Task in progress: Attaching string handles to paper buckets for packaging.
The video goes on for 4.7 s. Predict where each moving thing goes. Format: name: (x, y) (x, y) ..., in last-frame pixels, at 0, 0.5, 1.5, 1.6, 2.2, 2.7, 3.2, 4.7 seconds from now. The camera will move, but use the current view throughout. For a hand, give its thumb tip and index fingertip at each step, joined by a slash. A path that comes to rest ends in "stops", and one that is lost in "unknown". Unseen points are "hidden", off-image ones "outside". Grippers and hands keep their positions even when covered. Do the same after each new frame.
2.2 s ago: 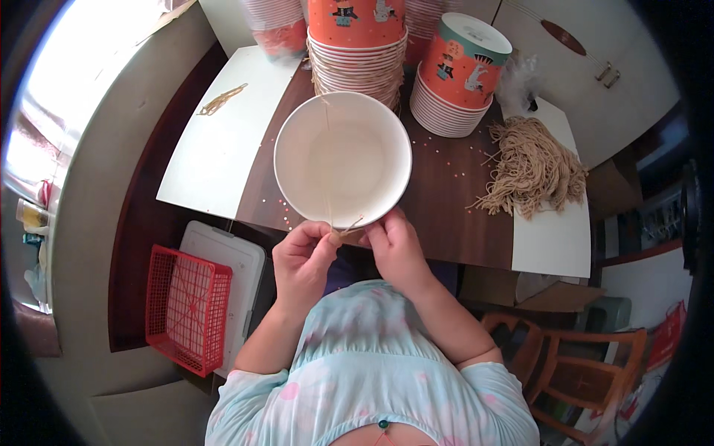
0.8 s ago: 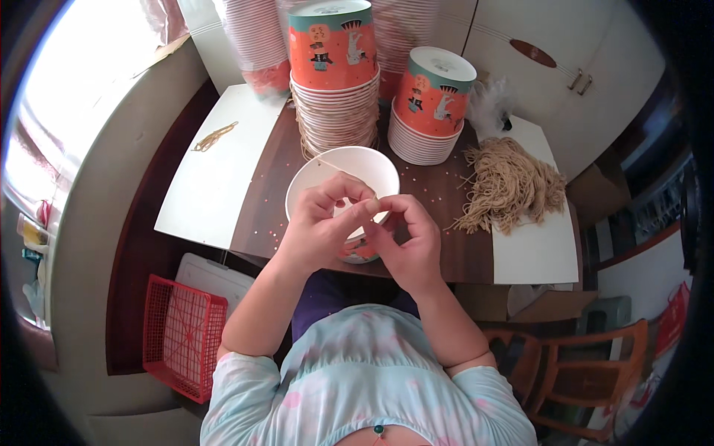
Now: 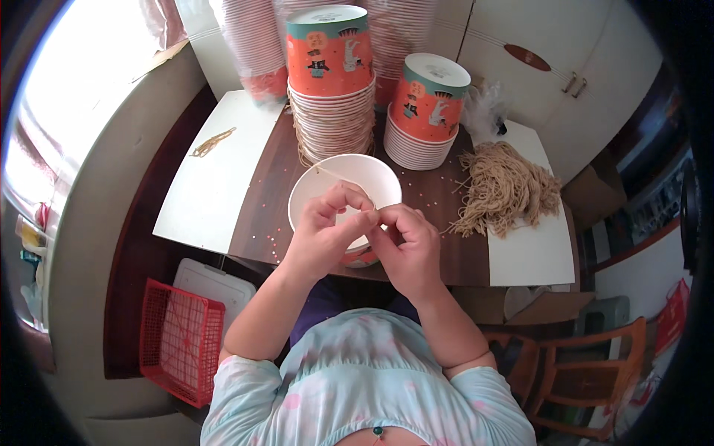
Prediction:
orange printed paper bucket: (345, 205) (345, 205) (262, 23) outside (331, 56) stops
orange printed paper bucket: (430, 97) (430, 97) (430, 97) (430, 97) (412, 87) (448, 27) (387, 170) (368, 195)
tan twine string: (359, 197) (348, 204) (310, 72) (306, 58) hidden hidden hidden hidden
left hand: (368, 212)/(368, 212) (337, 177)/(341, 173) (243, 90)/(202, 40) (271, 36)/outside (317, 118)/(287, 91) (427, 146)/(395, 110) (382, 226)/(376, 214) (382, 290)/(389, 279)
right hand: (363, 228)/(373, 225) (363, 251)/(366, 244) (346, 60)/outside outside (411, 91)/(422, 65) (465, 29)/(484, 21) (443, 201)/(441, 191) (399, 286)/(397, 278)

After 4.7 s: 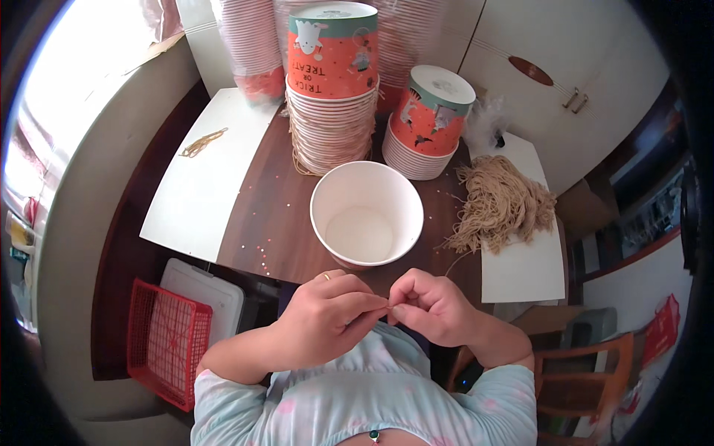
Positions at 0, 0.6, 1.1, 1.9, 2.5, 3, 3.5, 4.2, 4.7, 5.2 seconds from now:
orange printed paper bucket: (366, 215) (366, 215) (365, 215) (357, 221) (366, 241) (373, 241) (372, 242) (377, 240) (387, 219) (338, 207)
tan twine string: (448, 270) (447, 275) (431, 240) (385, 238) (344, 236) (328, 245) (421, 238) (424, 236) (339, 266) (370, 268)
left hand: (376, 314)/(384, 305) (365, 316)/(374, 307) (318, 224)/(308, 207) (328, 264)/(314, 225) (314, 249)/(317, 219) (309, 251)/(314, 233) (309, 258)/(312, 238) (319, 256)/(318, 249) (322, 275)/(321, 279) (355, 298)/(368, 275)
right hand: (394, 310)/(392, 301) (394, 315)/(390, 308) (402, 186)/(404, 182) (404, 238)/(407, 236) (353, 236)/(353, 234) (341, 244)/(340, 245) (336, 239)/(332, 241) (335, 245)/(331, 247) (373, 277)/(378, 257) (365, 299)/(363, 293)

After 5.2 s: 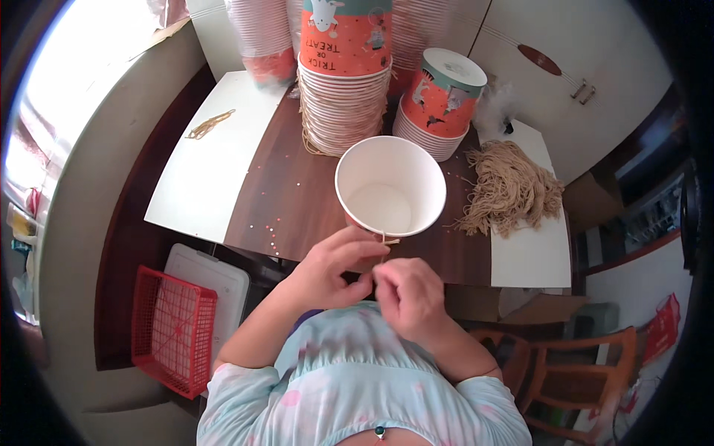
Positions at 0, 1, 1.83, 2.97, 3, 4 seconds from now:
tan twine string: (384, 245) (350, 265) (343, 257) (342, 248) (342, 248) (346, 237)
left hand: (369, 276)/(382, 252) (353, 256)/(348, 252) (342, 258)/(340, 254) (331, 260)/(328, 250) (331, 260)/(329, 250) (332, 250)/(331, 244)
right hand: (379, 277)/(378, 270) (366, 249)/(361, 238) (353, 241)/(339, 235) (365, 228)/(351, 234) (364, 228)/(350, 235) (348, 241)/(345, 244)

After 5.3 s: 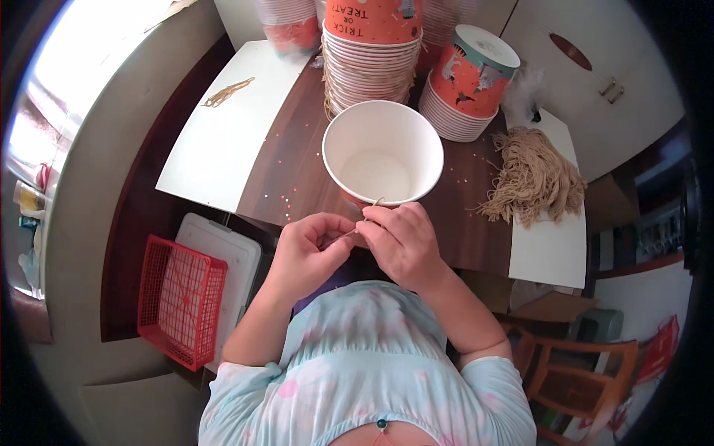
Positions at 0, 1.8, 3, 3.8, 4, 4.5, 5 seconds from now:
orange printed paper bucket: (382, 156) (382, 156) (382, 156) (382, 156) (382, 156) (382, 156) (417, 168)
tan twine string: (366, 220) (369, 234) (401, 167) (416, 185) (395, 165) (397, 187) (408, 169)
left hand: (351, 238)/(353, 230) (356, 259)/(354, 259) (391, 135)/(384, 144) (414, 133)/(408, 143) (391, 164)/(387, 177) (393, 195)/(394, 187) (367, 173)/(362, 168)
right hand: (367, 236)/(365, 224) (377, 237)/(371, 228) (427, 197)/(404, 145) (400, 136)/(391, 89) (398, 167)/(390, 152) (401, 177)/(395, 180) (410, 174)/(411, 164)

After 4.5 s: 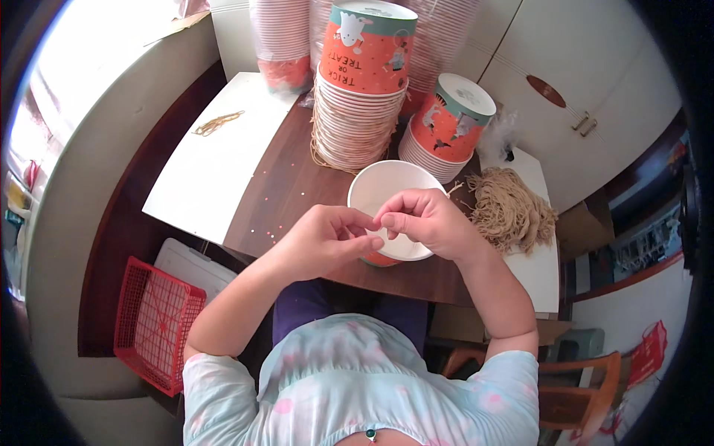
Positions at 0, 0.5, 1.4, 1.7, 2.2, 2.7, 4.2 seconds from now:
orange printed paper bucket: (395, 213) (397, 211) (397, 232) (390, 237) (384, 241) (387, 239) (390, 251)
tan twine string: (378, 229) (389, 212) (411, 270) (407, 278) (401, 279) (407, 276) (418, 276)
left hand: (375, 236)/(375, 228) (352, 216)/(346, 210) (336, 212)/(336, 205) (345, 193)/(331, 205) (343, 192)/(329, 204) (347, 198)/(347, 191) (344, 212)/(340, 208)
right hand: (382, 220)/(376, 222) (390, 216)/(391, 208) (437, 224)/(436, 216) (434, 226)/(434, 222) (427, 229)/(427, 224) (430, 220)/(432, 220) (424, 222)/(427, 221)

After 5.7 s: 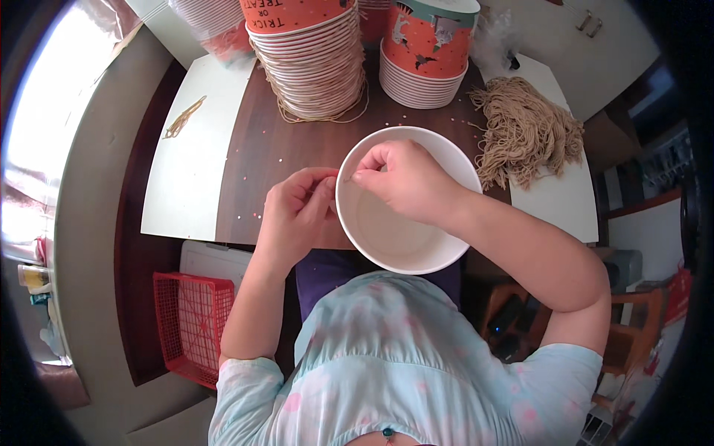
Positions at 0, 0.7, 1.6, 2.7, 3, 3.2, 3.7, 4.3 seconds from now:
orange printed paper bucket: (407, 200) (412, 200) (401, 188) (385, 177) (385, 177) (372, 179) (334, 165) (304, 172)
tan twine string: (349, 181) (346, 183) (378, 209) (356, 216) (355, 218) (358, 241) (337, 229) (309, 239)
left hand: (330, 179)/(339, 177) (337, 187)/(344, 183) (359, 205)/(365, 207) (354, 226)/(357, 226) (352, 231)/(349, 226) (343, 244)/(341, 240) (336, 240)/(335, 235) (311, 249)/(308, 245)
right hand: (356, 176)/(364, 182) (352, 181)/(360, 189) (415, 237)/(418, 216) (402, 227)/(396, 210) (381, 232)/(385, 227) (376, 256)/(382, 257) (358, 237)/(355, 225) (341, 232)/(321, 236)

